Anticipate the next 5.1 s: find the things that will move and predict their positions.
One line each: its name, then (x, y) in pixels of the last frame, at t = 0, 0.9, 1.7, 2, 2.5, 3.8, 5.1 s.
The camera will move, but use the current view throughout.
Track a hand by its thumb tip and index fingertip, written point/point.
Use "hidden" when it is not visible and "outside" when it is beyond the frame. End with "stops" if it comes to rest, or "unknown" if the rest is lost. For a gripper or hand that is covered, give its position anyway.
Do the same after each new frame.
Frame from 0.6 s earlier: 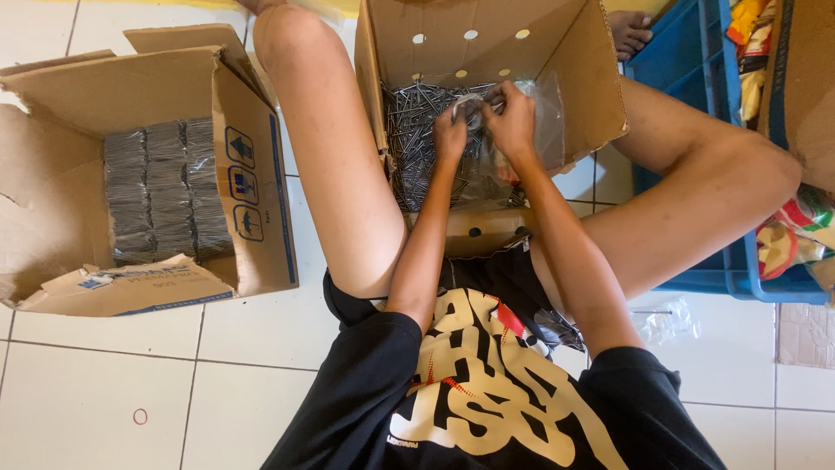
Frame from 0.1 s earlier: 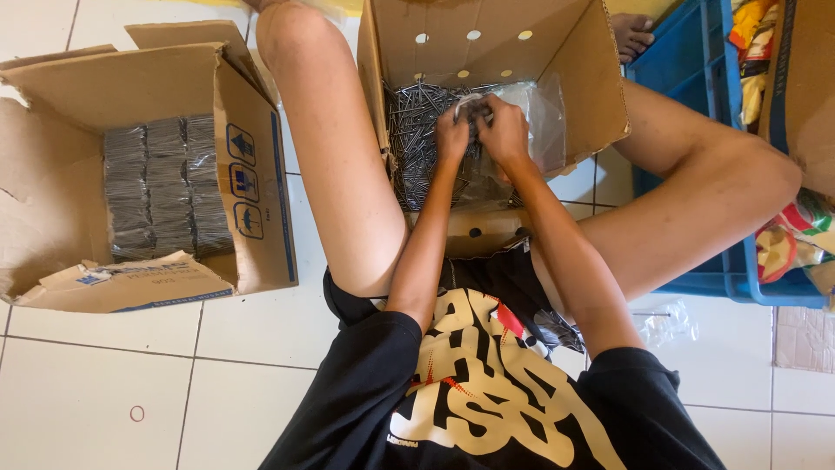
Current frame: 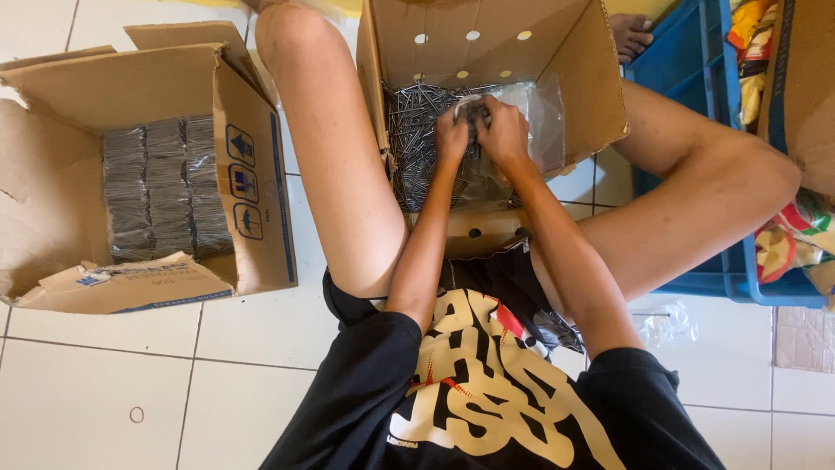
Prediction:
right hand: (482, 118)/(479, 109) (484, 110)/(481, 105) (487, 145)/(496, 133) (469, 175)/(473, 168) (460, 187)/(467, 178) (468, 186)/(473, 175) (511, 103)/(512, 98)

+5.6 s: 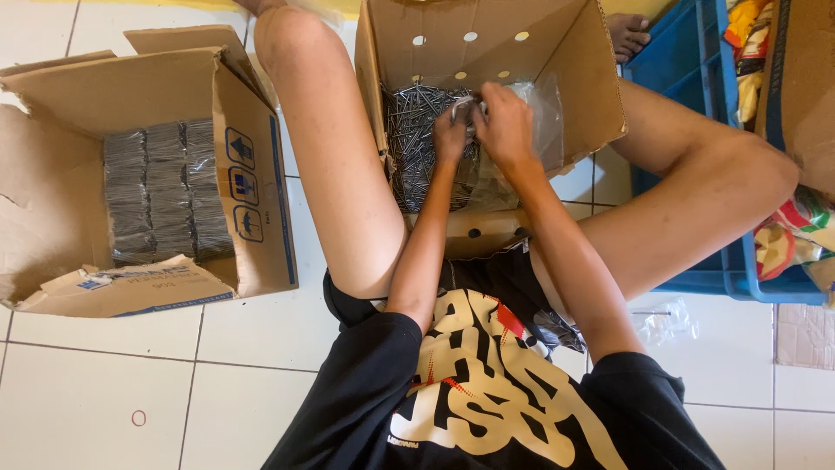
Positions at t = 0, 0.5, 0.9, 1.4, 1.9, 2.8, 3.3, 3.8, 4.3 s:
left hand: (465, 103)/(471, 103) (463, 107)/(472, 110) (459, 107)/(467, 108) (462, 106)/(470, 105) (466, 104)/(476, 110) (474, 114)/(484, 110) (475, 113)/(478, 110) (477, 105)/(476, 106) (489, 133)/(474, 112)
right hand: (478, 109)/(482, 102) (470, 116)/(469, 119) (468, 122)/(467, 115) (472, 123)/(470, 116) (474, 125)/(473, 121) (473, 140)/(485, 141) (490, 135)/(490, 134) (483, 127)/(485, 122) (490, 99)/(496, 103)

